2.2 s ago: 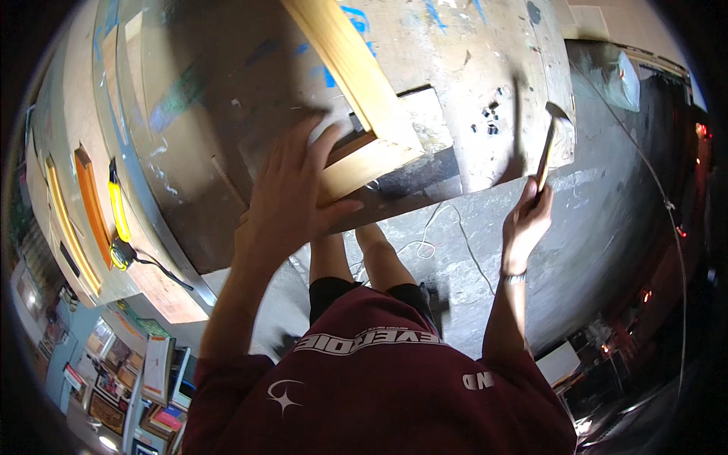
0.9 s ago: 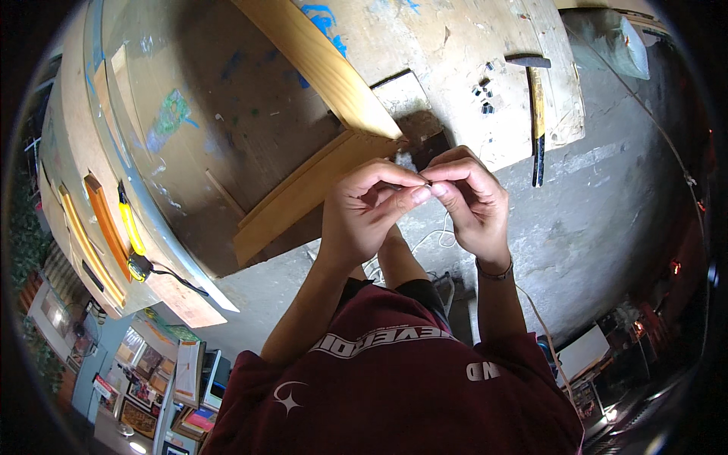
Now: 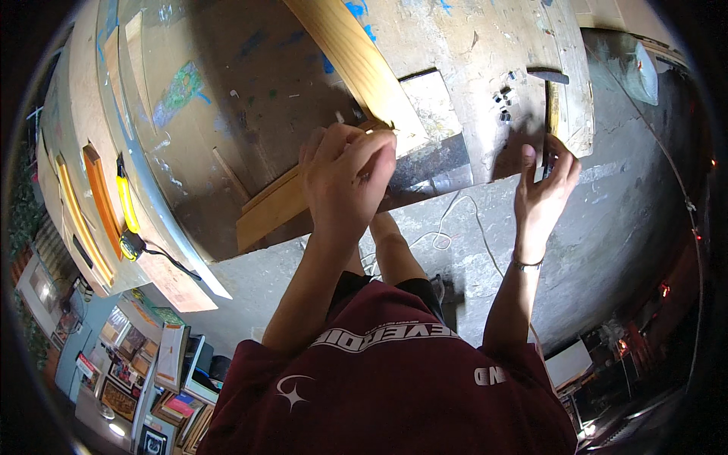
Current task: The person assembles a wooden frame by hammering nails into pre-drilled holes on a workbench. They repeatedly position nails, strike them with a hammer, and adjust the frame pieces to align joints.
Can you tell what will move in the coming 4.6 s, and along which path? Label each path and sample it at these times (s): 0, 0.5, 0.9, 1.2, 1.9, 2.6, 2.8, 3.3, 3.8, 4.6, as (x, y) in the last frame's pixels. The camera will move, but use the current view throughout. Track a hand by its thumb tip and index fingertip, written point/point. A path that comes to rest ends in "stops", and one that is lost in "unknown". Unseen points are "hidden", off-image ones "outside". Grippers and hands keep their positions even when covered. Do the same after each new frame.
wooden-handled hammer: (552, 114) (563, 115) (521, 179) (484, 179) (439, 171) (451, 168) (486, 193) (472, 201) (568, 278) (505, 204)
small metal V-nail: (391, 126) (397, 128) (400, 129) (401, 129) (404, 130) (406, 129) (406, 129) (406, 129) (406, 129) hidden
left hand: (392, 150)/(392, 145) (391, 143)/(390, 137) (395, 145)/(393, 139) (394, 144)/(394, 137) (395, 145)/(395, 137) (395, 158)/(375, 127) (374, 179)/(365, 152) stops
right hand: (526, 146)/(551, 139) (553, 145)/(559, 150) (498, 217)/(494, 211) (478, 224)/(485, 214) (463, 221)/(471, 209) (469, 221)/(479, 206) (482, 240)/(489, 220) (468, 229)/(481, 209) (494, 265)/(497, 251) (480, 234)/(483, 238)

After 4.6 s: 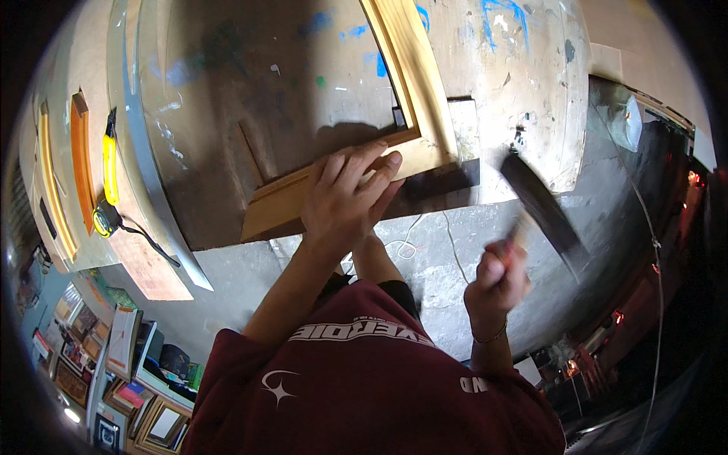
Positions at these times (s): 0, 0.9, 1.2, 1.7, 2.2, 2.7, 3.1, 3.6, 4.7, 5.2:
wooden-handled hammer: (524, 227) (560, 156) (560, 156) (560, 156) (560, 156) (554, 157) (496, 195) (478, 198) (477, 197) (514, 221)
small metal V-nail: hidden hidden (512, 152) (500, 189) (454, 195) (433, 144) stops
left hand: (397, 183)/(393, 161) (418, 191)/(430, 178) (456, 210)/(466, 199) (484, 193)/(488, 175) (439, 198)/(446, 193) (424, 155)/(427, 152) (426, 156)/(428, 155) (428, 156)/(433, 152) (428, 157)/(432, 151) (415, 174)/(413, 160)
right hand: (487, 249)/(485, 252) (513, 164)/(520, 155) (511, 157)/(517, 151) (506, 189)/(498, 179) (470, 196)/(468, 186) (542, 184)/(550, 186) (481, 233)/(480, 229) (473, 239)/(476, 235) (478, 237)/(481, 231) (496, 256)/(494, 246)

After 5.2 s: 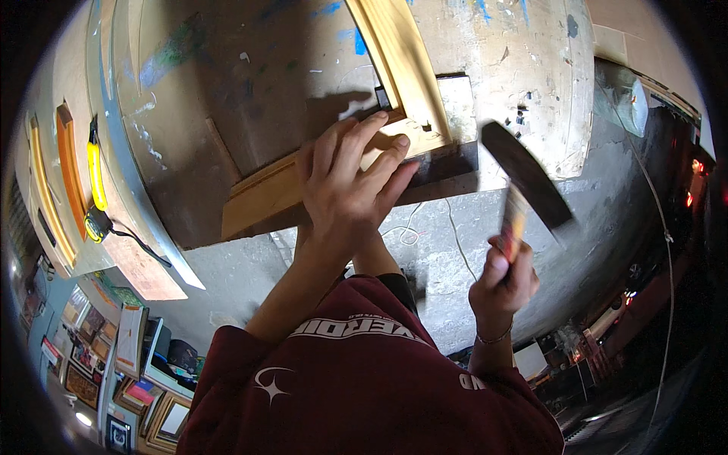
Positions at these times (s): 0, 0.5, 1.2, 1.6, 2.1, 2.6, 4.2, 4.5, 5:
wooden-handled hammer: (515, 210) (465, 178) (570, 268) (457, 176) (567, 167) (555, 130) (553, 140) (559, 174) (464, 186)
left hand: (405, 160)/(400, 145) (409, 156)/(401, 149) (408, 155)/(402, 146) (407, 156)/(402, 145) (397, 157)/(395, 143) (414, 187)/(423, 182) (414, 146)/(416, 143) stops
right hand: (496, 249)/(494, 237) (474, 223)/(472, 223) (498, 257)/(493, 252) (462, 222)/(465, 227) (534, 200)/(528, 198) (511, 145)/(520, 137) (531, 176)/(550, 174) (528, 212)/(509, 215) (463, 233)/(465, 230)

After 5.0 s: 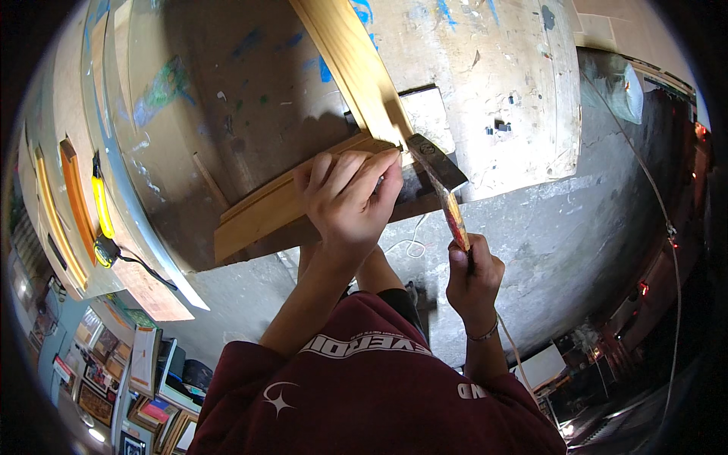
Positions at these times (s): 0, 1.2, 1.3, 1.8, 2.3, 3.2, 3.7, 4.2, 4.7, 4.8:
wooden-handled hammer: (447, 199) (463, 204) (457, 198) (448, 193) (462, 205) (480, 198) (485, 198) (449, 192) (491, 238) (450, 194)
left hand: (391, 162)/(393, 158) (397, 160)/(395, 157) (398, 160)/(395, 158) (398, 160)/(395, 158) (396, 161)/(396, 155) (401, 160)/(396, 157) (385, 176)/(376, 174) stops
right hand: (450, 246)/(453, 243) (459, 250)/(463, 247) (458, 249)/(462, 247) (456, 246)/(460, 244) (462, 250)/(465, 247) (474, 249)/(476, 246) (471, 254)/(474, 251) (472, 248)/(471, 255) (464, 252)/(467, 265) (461, 246)/(466, 259)

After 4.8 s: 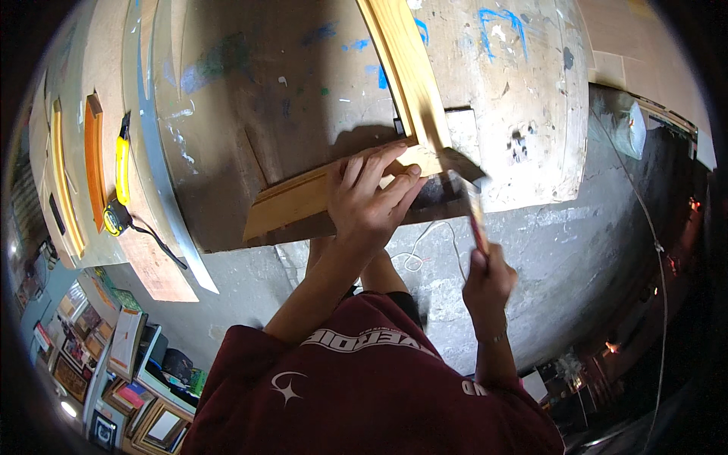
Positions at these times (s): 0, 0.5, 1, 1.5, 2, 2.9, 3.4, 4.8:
wooden-handled hammer: (472, 201) (471, 194) (546, 163) (550, 168) (550, 168) (550, 168) (550, 168) (472, 204)
small metal V-nail: hidden hidden hidden (511, 172) (472, 200) (456, 227) (434, 154) (440, 156)
left hand: (420, 178)/(413, 171) (415, 177)/(412, 170) (404, 182)/(408, 171) (469, 216)/(479, 204) (465, 207)/(466, 195) (446, 235)/(447, 228) (427, 172)/(433, 164) (431, 170)/(434, 162)
right hand: (478, 249)/(479, 262) (472, 238)/(477, 245) (525, 196)/(538, 188) (508, 176)/(510, 171) (472, 201)/(471, 198) (454, 226)/(458, 221) (527, 200)/(544, 196) (471, 249)/(470, 247)

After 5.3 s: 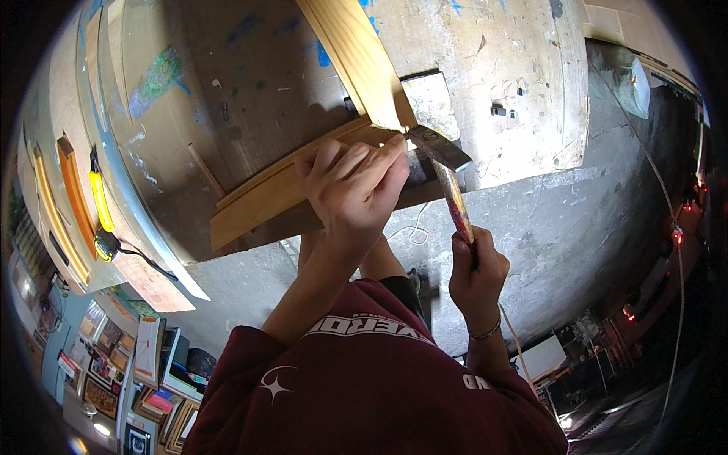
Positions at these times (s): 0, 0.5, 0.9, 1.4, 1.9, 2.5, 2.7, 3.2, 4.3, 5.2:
wooden-handled hammer: (449, 188) (454, 186) (479, 192) (480, 196) (455, 189) (467, 185) (453, 191) (491, 223) (555, 128) (555, 128)
left hand: (399, 152)/(400, 141) (399, 152)/(400, 142) (402, 154)/(401, 142) (397, 154)/(396, 140) (387, 158)/(386, 146) (391, 158)/(389, 146) (390, 161)/(388, 147) (388, 160)/(387, 148) (380, 173)/(395, 163) (411, 193)/(410, 185)
right hand: (454, 238)/(458, 233) (458, 238)/(464, 231) (468, 235)/(470, 229) (468, 243)/(470, 236) (467, 244)/(469, 243) (476, 239)/(476, 240) (479, 251)/(474, 252) (471, 246)/(471, 253) (510, 122)/(514, 107) (430, 186)/(421, 176)

